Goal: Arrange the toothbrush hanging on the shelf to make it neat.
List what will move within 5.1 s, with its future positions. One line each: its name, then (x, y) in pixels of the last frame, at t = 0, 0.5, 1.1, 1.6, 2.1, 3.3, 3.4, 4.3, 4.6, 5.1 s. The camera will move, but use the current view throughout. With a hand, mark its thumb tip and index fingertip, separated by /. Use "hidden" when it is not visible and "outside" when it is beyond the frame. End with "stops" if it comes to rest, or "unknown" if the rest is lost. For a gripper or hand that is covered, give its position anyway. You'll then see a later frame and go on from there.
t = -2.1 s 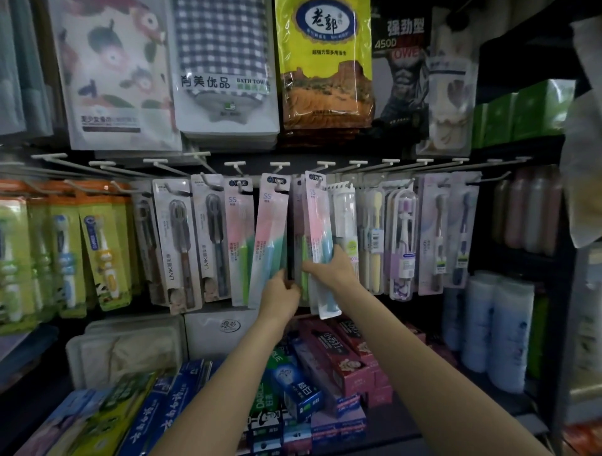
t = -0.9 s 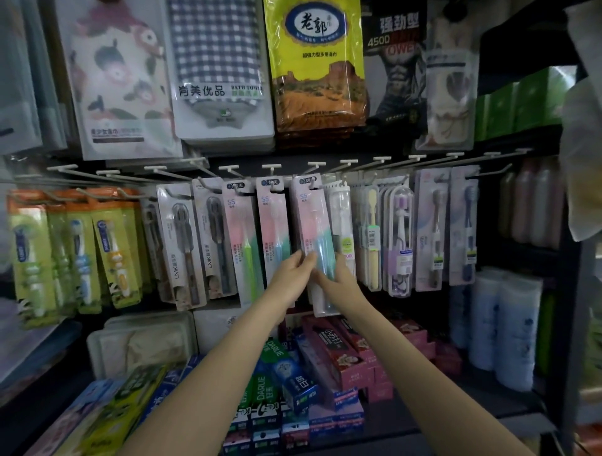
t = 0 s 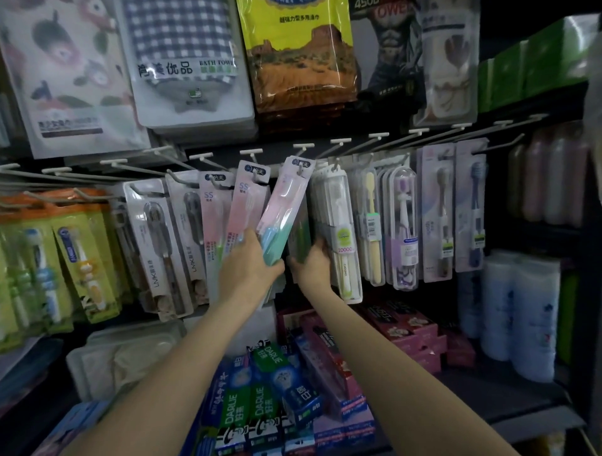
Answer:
pink pack with blue toothbrush: (280, 221) (281, 215) (285, 217) (291, 225) (299, 226) (307, 233) (307, 233) (302, 228) (309, 234) (301, 233)
pink pack with blue toothbrush: (245, 216) (245, 216) (245, 216) (245, 216) (245, 216) (245, 216) (245, 216) (245, 216) (245, 216) (250, 237)
left hand: (282, 258)/(261, 244) (275, 254)/(256, 235) (284, 259)/(263, 240) (302, 270)/(267, 235) (324, 274)/(276, 241) (329, 300)/(286, 269) (326, 296)/(285, 262) (315, 254)/(275, 222) (317, 270)/(280, 232) (233, 275)/(192, 241)
right hand: (288, 257)/(315, 236) (281, 250)/(311, 237) (290, 259)/(313, 244) (303, 307)/(324, 276) (329, 269)/(353, 224) (346, 290)/(364, 244) (345, 282)/(360, 234) (336, 217)/(346, 169) (329, 228)/(343, 188) (244, 252)/(285, 222)

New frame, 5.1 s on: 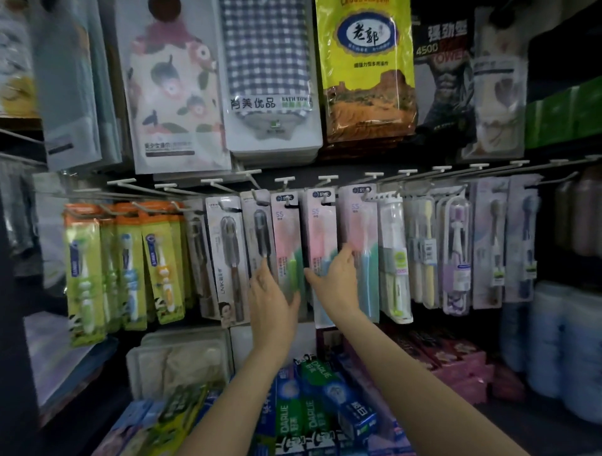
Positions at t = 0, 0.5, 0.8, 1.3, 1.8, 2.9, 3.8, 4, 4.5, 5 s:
left hand: (297, 288)/(262, 254) (300, 277)/(266, 253) (287, 283)/(262, 260) (292, 288)/(267, 263) (290, 288)/(262, 259) (335, 260)/(309, 219) (375, 346)/(386, 290) (374, 352)/(386, 295) (340, 342)/(354, 292) (425, 315)/(444, 272)
right hand: (306, 268)/(343, 241) (306, 262)/(344, 243) (307, 258)/(343, 242) (309, 263)/(346, 240) (319, 292)/(348, 268) (349, 240)/(374, 202) (405, 280)/(428, 264) (408, 282)/(433, 261) (418, 278)/(439, 258) (473, 251)/(509, 237)

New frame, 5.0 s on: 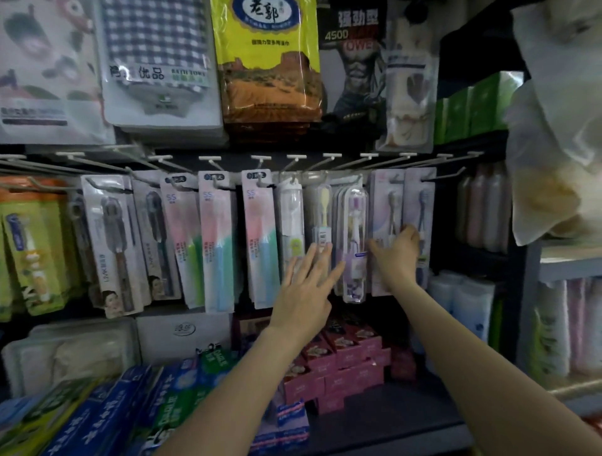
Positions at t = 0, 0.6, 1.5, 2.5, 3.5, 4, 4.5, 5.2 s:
left hand: (317, 302)/(335, 260) (327, 300)/(351, 263) (368, 271)/(380, 245) (373, 266)/(385, 245) (147, 302)/(156, 259) (149, 300)/(158, 254) (119, 289)/(133, 261) (130, 304)/(139, 264)
right hand: (369, 240)/(404, 227) (373, 245)/(397, 229) (394, 236)/(436, 218) (398, 236)/(421, 226) (199, 263)/(224, 238) (169, 239)/(194, 210) (168, 247)/(211, 231) (160, 252)/(184, 244)

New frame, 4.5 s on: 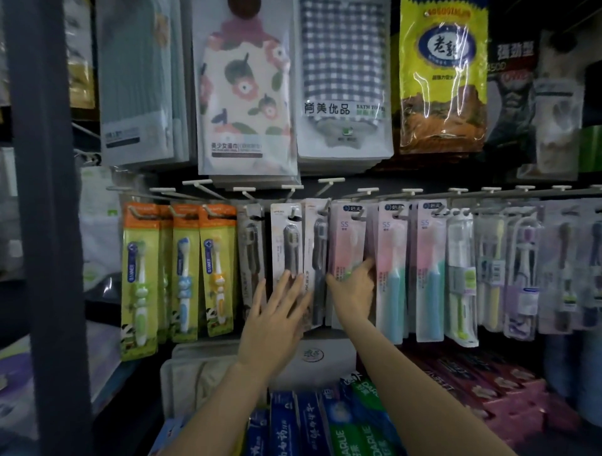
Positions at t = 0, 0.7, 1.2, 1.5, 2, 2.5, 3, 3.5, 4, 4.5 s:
pink pack with green toothbrush: (346, 263) (355, 275) (355, 279) (355, 279) (338, 263) (325, 249) (327, 247) (330, 249) (333, 254) (353, 273)
pink pack with green toothbrush: hidden (336, 275) (336, 275) (336, 275) (336, 275) (341, 262) (346, 260) (352, 275) (352, 277) hidden
left hand: (299, 316)/(304, 288) (300, 331)/(312, 291) (316, 292)/(320, 262) (327, 285)/(326, 266) (354, 292)/(327, 271) (314, 284)/(296, 249) (315, 284)/(301, 256) (321, 287)/(302, 256) (331, 295)/(308, 269) (366, 331)/(326, 281)
right hand: (329, 274)/(365, 259) (333, 280)/(360, 273) (331, 298)/(358, 284) (334, 301)/(358, 285) (321, 343)/(325, 296) (327, 280)/(362, 264) (334, 282)/(356, 269) (333, 290)/(346, 286) (337, 331)/(361, 306) (390, 303)/(401, 276)

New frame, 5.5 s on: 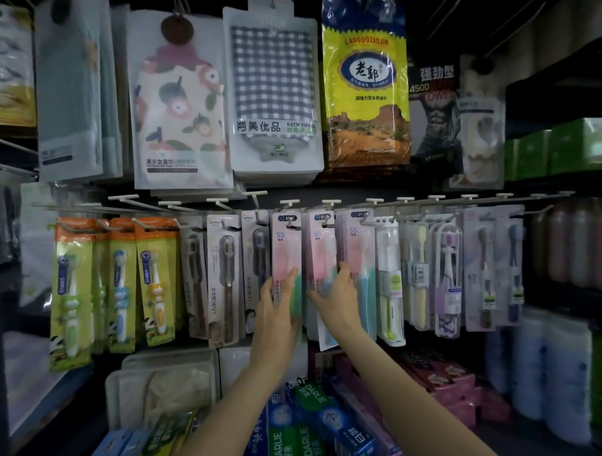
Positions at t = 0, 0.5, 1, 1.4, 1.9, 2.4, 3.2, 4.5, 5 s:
white pack with gray toothbrush: (257, 268) (257, 268) (257, 268) (255, 271) (263, 265) (266, 260) (257, 273) (260, 271) (263, 267)
white pack with brown toothbrush: (224, 280) (224, 280) (224, 280) (223, 273) (220, 265) (220, 267) (213, 267) stops
left hand: (293, 314)/(295, 265) (295, 308)/(297, 264) (287, 316)/(290, 274) (239, 304)/(199, 279) (221, 308)/(200, 288) (221, 308)/(199, 288) (214, 312)/(194, 290) (212, 315)/(192, 297) (214, 313)/(193, 298)
right hand: (309, 289)/(337, 261) (351, 277)/(377, 257) (351, 274)/(376, 252) (246, 307)/(258, 289) (241, 290)/(274, 268) (238, 280)/(276, 263) (231, 286)/(264, 274) (239, 304)/(271, 276) (239, 291)/(282, 272)

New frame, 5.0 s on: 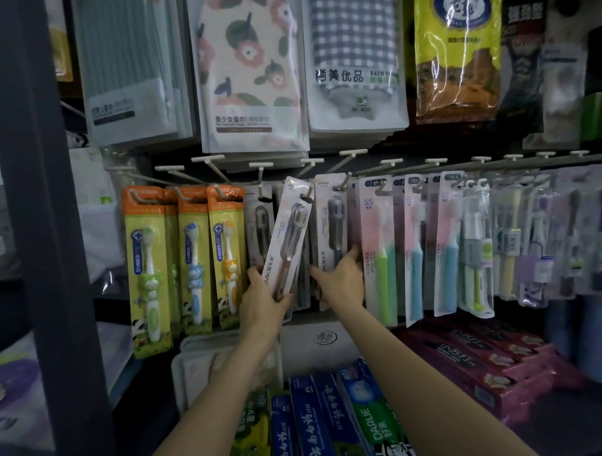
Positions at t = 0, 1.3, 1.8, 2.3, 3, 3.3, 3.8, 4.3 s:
white pack with gray toothbrush: (332, 240) (336, 240) (329, 244) (347, 246) (338, 238) (335, 236) (331, 235) (336, 229)
white pack with brown toothbrush: (287, 243) (293, 244) (297, 252) (318, 250) stops
left hand: (291, 290)/(266, 275) (303, 294)/(268, 271) (302, 305)/(270, 286) (321, 250)/(310, 229) (359, 255)/(321, 241) (353, 255)/(315, 240) (348, 260)/(305, 238) (351, 244)/(308, 215)
right hand: (312, 266)/(353, 244) (315, 262)/(342, 250) (311, 310)/(348, 286) (358, 241)/(385, 194) (363, 239)/(398, 195) (358, 254)/(392, 215) (361, 238)/(391, 207) (363, 239)/(394, 207)

